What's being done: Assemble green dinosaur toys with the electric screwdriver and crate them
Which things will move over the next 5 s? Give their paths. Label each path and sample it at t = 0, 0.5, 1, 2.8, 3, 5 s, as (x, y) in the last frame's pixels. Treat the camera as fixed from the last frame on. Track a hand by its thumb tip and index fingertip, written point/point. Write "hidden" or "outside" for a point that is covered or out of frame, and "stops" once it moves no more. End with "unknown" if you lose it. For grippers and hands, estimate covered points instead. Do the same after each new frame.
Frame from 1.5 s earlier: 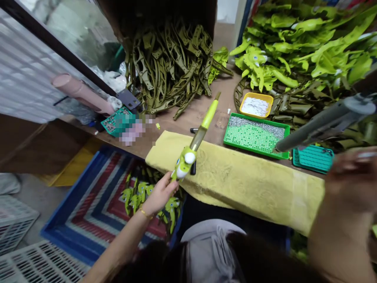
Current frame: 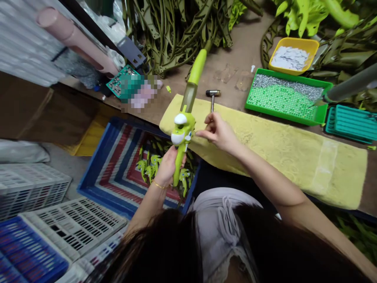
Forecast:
assembled green dinosaur toy: (184, 128) (180, 148) (178, 156) (127, 161) (148, 172) hidden
small hammer with black handle: (212, 112) (227, 114) (221, 123) (240, 125) (235, 126) hidden
left hand: (180, 145)/(183, 154) (177, 167)/(171, 167) (174, 171)/(164, 174) (142, 172)/(133, 177) (160, 181)/(155, 183) unknown
right hand: (193, 135)/(201, 126) (231, 132)/(229, 120) (232, 145)/(227, 129) (244, 150)/(247, 133) (239, 147)/(241, 135) outside

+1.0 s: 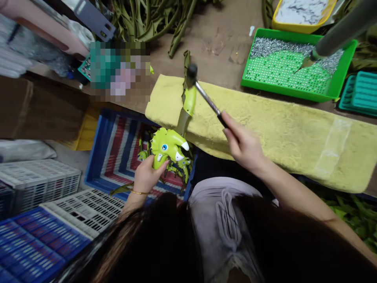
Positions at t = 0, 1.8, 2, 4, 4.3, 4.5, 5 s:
assembled green dinosaur toy: (170, 145) (118, 153) (145, 162) hidden hidden hidden hidden
small hammer with black handle: (212, 105) (236, 106) (230, 107) hidden hidden (177, 90) (177, 90)
hollow green dinosaur shell half: hidden hidden hidden hidden outside outside (339, 123)
left hand: (166, 161)/(157, 165) (136, 163)/(129, 168) (158, 170)/(153, 172) unknown
right hand: (224, 131)/(218, 112) (239, 136)/(244, 116) (234, 133)/(237, 118) (352, 252)/(355, 264) outside outside outside

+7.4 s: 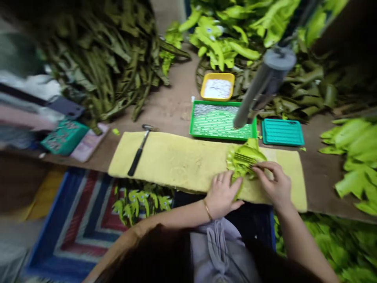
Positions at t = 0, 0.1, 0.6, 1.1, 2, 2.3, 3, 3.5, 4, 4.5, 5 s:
hollow green dinosaur shell half: (244, 160) (245, 160) (243, 163) (244, 163) (248, 161) (248, 162) (243, 162) (243, 161) (243, 160) (241, 162) (252, 164)
olive curved lattice piece: hidden hidden (136, 106) (171, 154) (195, 159) (198, 160) (198, 159) (198, 158) (202, 152) (202, 154) (208, 155)
left hand: (242, 201)/(239, 176) (233, 194)/(239, 180) (136, 114)/(132, 108) (142, 163)/(144, 157) (225, 170)/(230, 160) (227, 171)/(232, 161) (228, 171)/(233, 161) (227, 168)/(233, 160) (199, 156)/(197, 159) (216, 172)/(215, 168) (236, 174)/(238, 174)
right hand: (253, 170)/(255, 167) (252, 171)/(253, 169) (246, 174)/(245, 170) (245, 173)/(246, 172) (243, 172)/(243, 171) (243, 176)/(243, 172) (244, 166)/(241, 160) (243, 166)/(240, 160) (247, 166)/(244, 158) (243, 165)/(241, 158) (232, 189)/(239, 168)

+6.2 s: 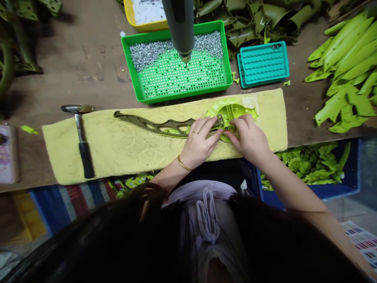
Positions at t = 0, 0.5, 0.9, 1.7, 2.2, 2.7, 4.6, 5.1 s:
olive curved lattice piece: (169, 126) (170, 126) (170, 126) (169, 127) (164, 131) (164, 132) hidden (164, 125)
left hand: (218, 138)/(221, 132) (227, 133)/(221, 136) (227, 131)/(220, 135) (228, 128)/(221, 133) (224, 130)/(215, 136) (222, 129)/(216, 135) unknown
right hand: (226, 132)/(228, 126) (235, 132)/(234, 127) (238, 135)/(235, 130) (233, 140)/(231, 138) (228, 141)/(226, 138) (227, 138)/(227, 139) unknown

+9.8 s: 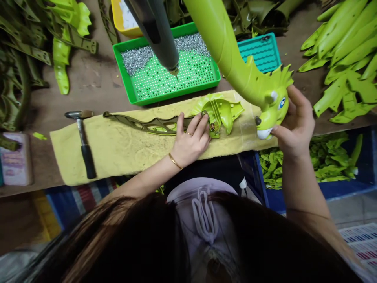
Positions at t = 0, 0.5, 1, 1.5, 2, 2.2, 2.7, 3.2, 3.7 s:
hollow green dinosaur shell half: (218, 114) (211, 128) (211, 128) (205, 130) (198, 132) hidden hidden hidden hidden
olive curved lattice piece: (157, 124) (156, 123) (156, 123) (156, 123) (136, 116) (134, 113) (114, 138) (114, 146) (125, 130)
green dinosaur shell half with blue eye: (265, 90) (236, 109) (206, 116) (206, 117) (201, 117) (191, 116) (189, 122) (228, 102) (192, 112)
left hand: (209, 138)/(211, 132) (194, 148)/(194, 139) (161, 146)/(164, 142) (160, 146)/(164, 141) (159, 118)/(160, 121) (145, 120)/(152, 122) (169, 141)/(169, 125) (171, 137)/(171, 120) (135, 144)/(144, 137)
right hand: (271, 129)/(290, 89) (249, 128)/(258, 91) (225, 127)/(216, 99) (223, 129)/(215, 102) (228, 116)/(226, 103) (227, 101)/(221, 112) (208, 137)/(202, 116) (188, 128)/(182, 114) (250, 7)/outside

